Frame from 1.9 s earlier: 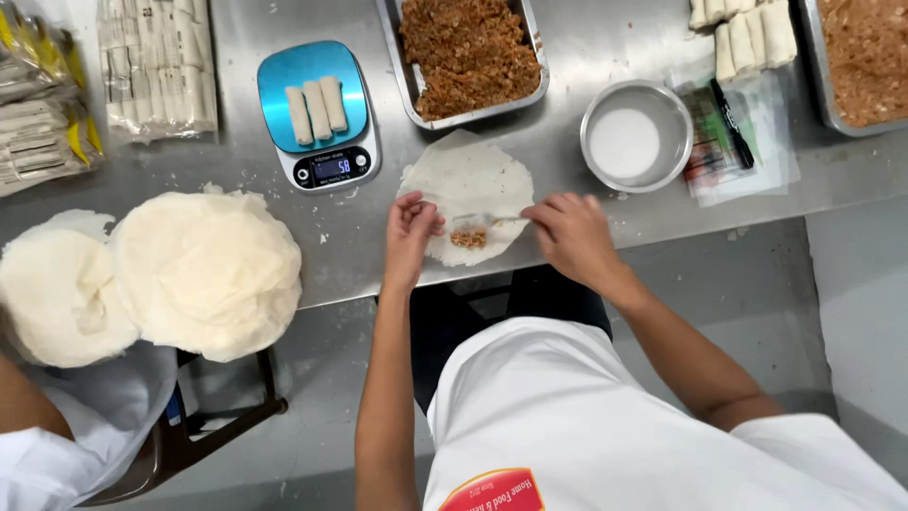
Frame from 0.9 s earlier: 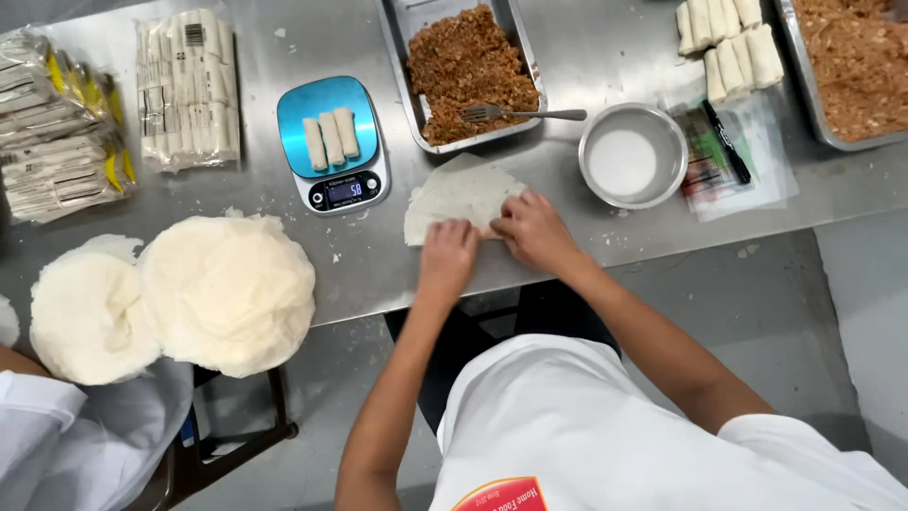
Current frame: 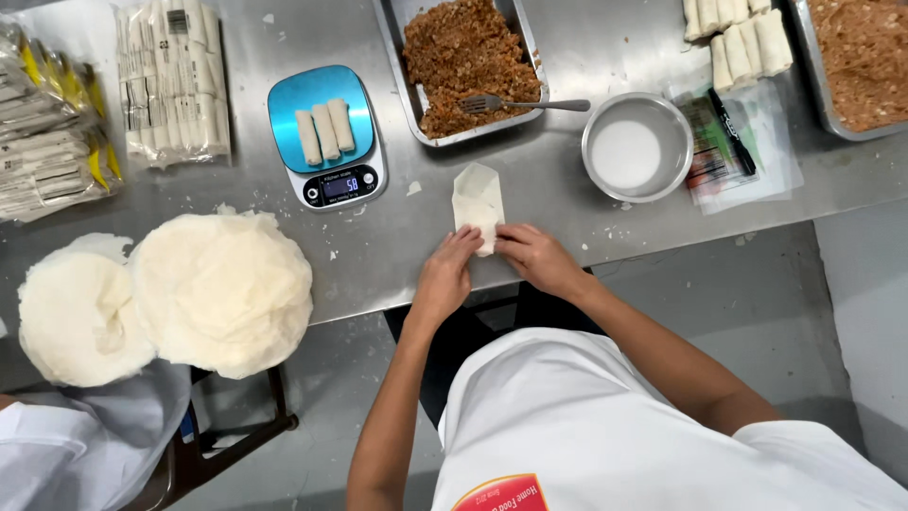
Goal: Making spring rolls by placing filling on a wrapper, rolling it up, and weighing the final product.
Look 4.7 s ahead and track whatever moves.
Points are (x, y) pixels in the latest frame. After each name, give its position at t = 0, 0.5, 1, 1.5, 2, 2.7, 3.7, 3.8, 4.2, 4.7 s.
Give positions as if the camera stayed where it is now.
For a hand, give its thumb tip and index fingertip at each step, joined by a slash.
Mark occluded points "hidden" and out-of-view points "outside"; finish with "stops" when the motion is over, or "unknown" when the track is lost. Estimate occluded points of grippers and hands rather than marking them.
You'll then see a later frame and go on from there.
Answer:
spring roll wrapper: (478, 210) (479, 203) (477, 199) (488, 218) (476, 211) (487, 188) (298, 145) stops
spring roll wrapper: hidden hidden hidden hidden hidden hidden hidden hidden (224, 290) (272, 280)
left hand: (463, 261)/(484, 238) (474, 224)/(476, 215) (467, 220)/(472, 206) (487, 244)/(487, 233) (483, 242)/(483, 225) (480, 190)/(477, 166) (298, 141)/(291, 143) (292, 144)/(293, 146) (294, 287)/(291, 282) (327, 270)/(340, 257)
right hand: (503, 251)/(492, 246) (493, 240)/(490, 231) (495, 214)/(489, 206) (552, 183)/(578, 147) (489, 232)/(480, 205) (484, 176)/(488, 170) (478, 223)/(467, 218) (477, 221)/(466, 217) (472, 218)/(463, 216) (449, 263)/(440, 217)

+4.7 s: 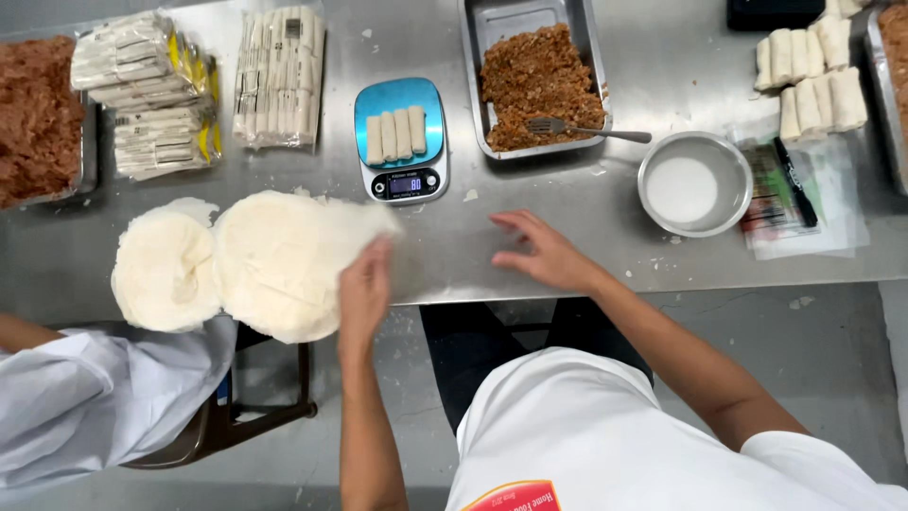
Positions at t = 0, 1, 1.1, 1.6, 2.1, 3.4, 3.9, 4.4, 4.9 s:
metal fork: (589, 131) (599, 115) (582, 108) (588, 174) (579, 256) (571, 111) stops
spring roll wrapper: (333, 253) (528, 233) (532, 235) (532, 235) (532, 235) (530, 217) (532, 210) (536, 219) (536, 207)
left hand: (382, 252)/(394, 242) (554, 226)/(539, 191) (495, 168)/(508, 169) (525, 217)/(496, 190) (534, 292)/(504, 229) (523, 266)/(538, 238) (526, 256)/(535, 225) (525, 252)/(527, 250) (539, 223)/(539, 215)
right hand: (494, 263)/(491, 220) (630, 110)/(613, 115) (593, 104)/(581, 99) (610, 183)/(608, 181) (602, 265)/(595, 261) (573, 254)/(559, 239) (545, 256)/(533, 242) (552, 250)/(551, 243) (547, 223)/(549, 221)

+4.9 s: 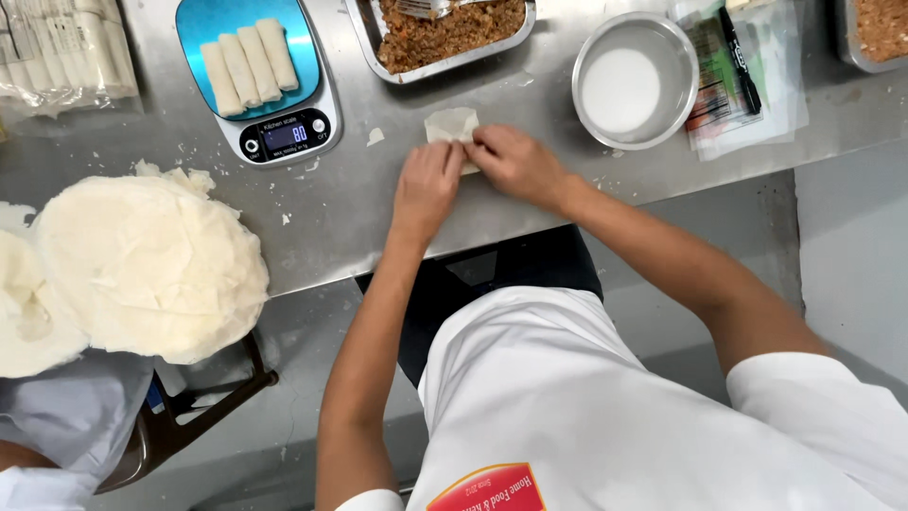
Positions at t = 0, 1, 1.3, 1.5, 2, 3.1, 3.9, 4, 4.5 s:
spring roll wrapper: (453, 139) (456, 161) (456, 157) (458, 149) (454, 130) (194, 81) stops
spring roll wrapper: hidden hidden hidden hidden hidden (153, 263) (478, 213) (474, 225) (469, 170)
left hand: (461, 156)/(458, 147) (452, 182)/(458, 170) (438, 166)/(442, 162) (449, 182)/(458, 155) (446, 154)/(452, 131) (188, 224)/(150, 216) (450, 203)/(422, 175) (483, 239)/(467, 214) (408, 161)/(410, 159)
right hand: (471, 155)/(472, 152) (462, 160)/(447, 130) (470, 164)/(470, 158) (475, 172)/(468, 160) (464, 145)/(459, 125) (448, 152)/(433, 144) (458, 199)/(462, 197) (468, 215)/(485, 219) (479, 116)/(495, 112)

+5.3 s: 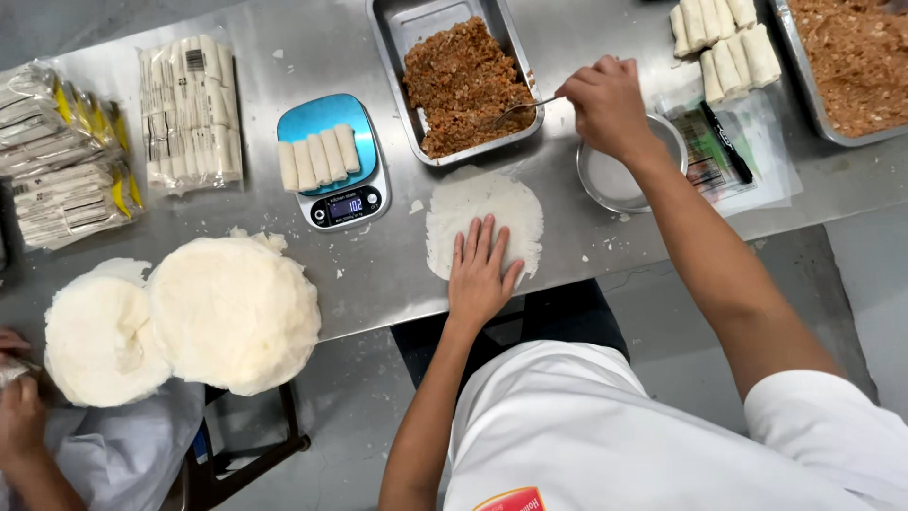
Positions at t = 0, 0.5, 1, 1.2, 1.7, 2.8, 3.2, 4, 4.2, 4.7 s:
metal fork: (539, 104) (521, 245) (561, 181) (503, 107) stops
spring roll wrapper: (484, 227) (484, 227) (484, 227) (483, 219) (480, 207) (481, 220) stops
left hand: (522, 261)/(506, 227) (493, 284)/(444, 226) (497, 289)/(494, 276) (502, 261)/(497, 256) (468, 245)/(474, 242) (483, 274)/(499, 255) (479, 241)/(479, 240) (479, 259)/(482, 237) (479, 259)/(482, 240) (483, 251)/(481, 235)
right hand: (572, 91)/(558, 97) (559, 259)/(545, 250) (574, 190)/(558, 183) (520, 107)/(510, 105) (508, 237)/(503, 233) (504, 269)/(500, 260) (498, 255)/(503, 251) (496, 213)/(503, 180) (487, 228)/(483, 191) (491, 242)/(483, 216)

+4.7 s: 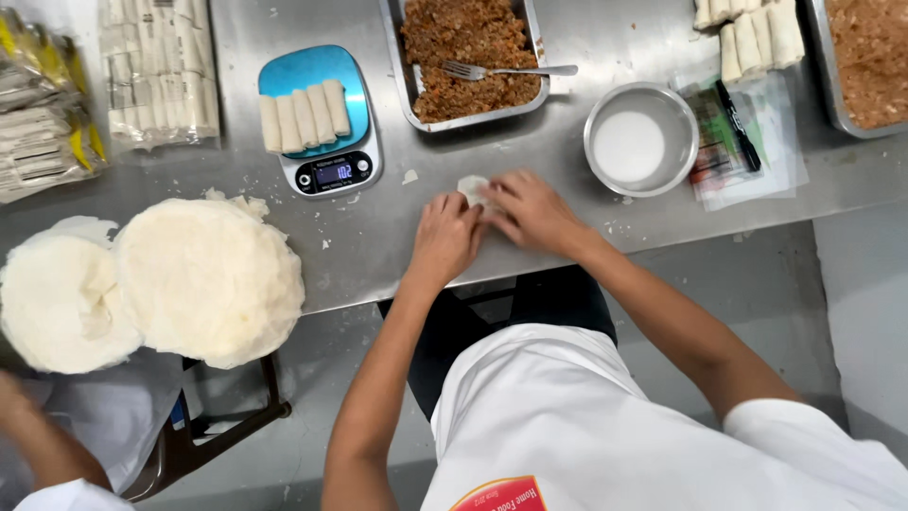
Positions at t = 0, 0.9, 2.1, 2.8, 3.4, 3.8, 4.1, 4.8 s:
metal fork: (509, 71) (509, 71) (509, 71) (509, 71) (509, 71) (522, 59) (534, 54) (522, 122)
spring roll wrapper: (475, 197) (472, 171) (322, 106) stops
spring roll wrapper: hidden hidden (209, 278) (390, 222) (480, 209) stops
left hand: (480, 228)/(478, 212) (457, 207)/(470, 173) (210, 264)/(158, 266) (388, 242)/(372, 233) (443, 188)/(429, 184) (412, 117)/(433, 112) (416, 120)/(440, 116) (436, 153)/(428, 144)
right hand: (488, 220)/(481, 192) (492, 188)/(478, 172) (474, 206)/(464, 203) (402, 250)/(387, 187) (514, 128)/(520, 117) (554, 61)/(532, 60) (548, 59)/(528, 52) (544, 124)/(536, 121)

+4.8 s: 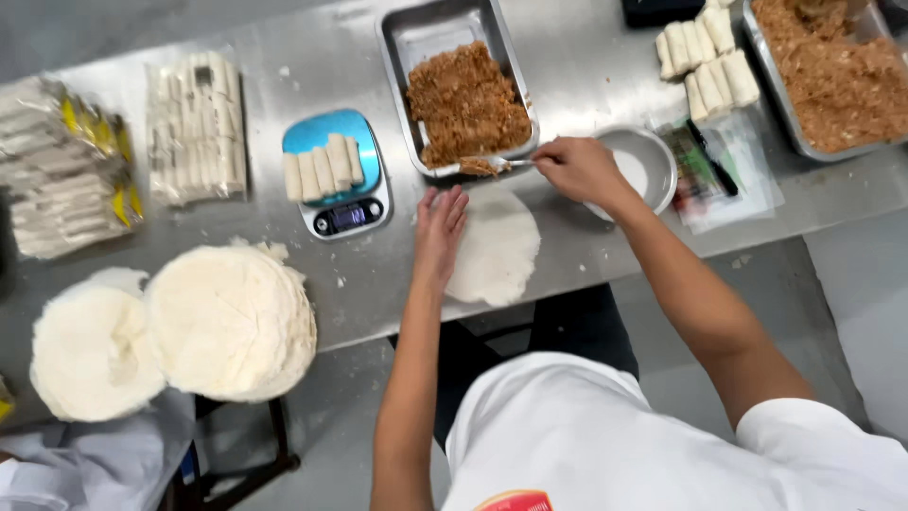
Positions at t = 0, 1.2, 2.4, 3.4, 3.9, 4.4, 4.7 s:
metal fork: (519, 163) (540, 262) (515, 129) stops
spring roll wrapper: (487, 246) (487, 246) (474, 234) (481, 235) (479, 223) (485, 240) (489, 246)
left hand: (442, 195)/(435, 188) (439, 239)/(419, 224) (482, 266)/(488, 257) (490, 290)/(493, 267) (486, 245)/(482, 242) (476, 262)/(486, 247) (489, 277)/(489, 254)
right hand: (540, 164)/(532, 162) (560, 258)/(557, 257) (508, 260)/(504, 255) (505, 281)/(501, 259) (497, 242)/(497, 239) (503, 257)/(501, 251) (578, 201)/(616, 163)

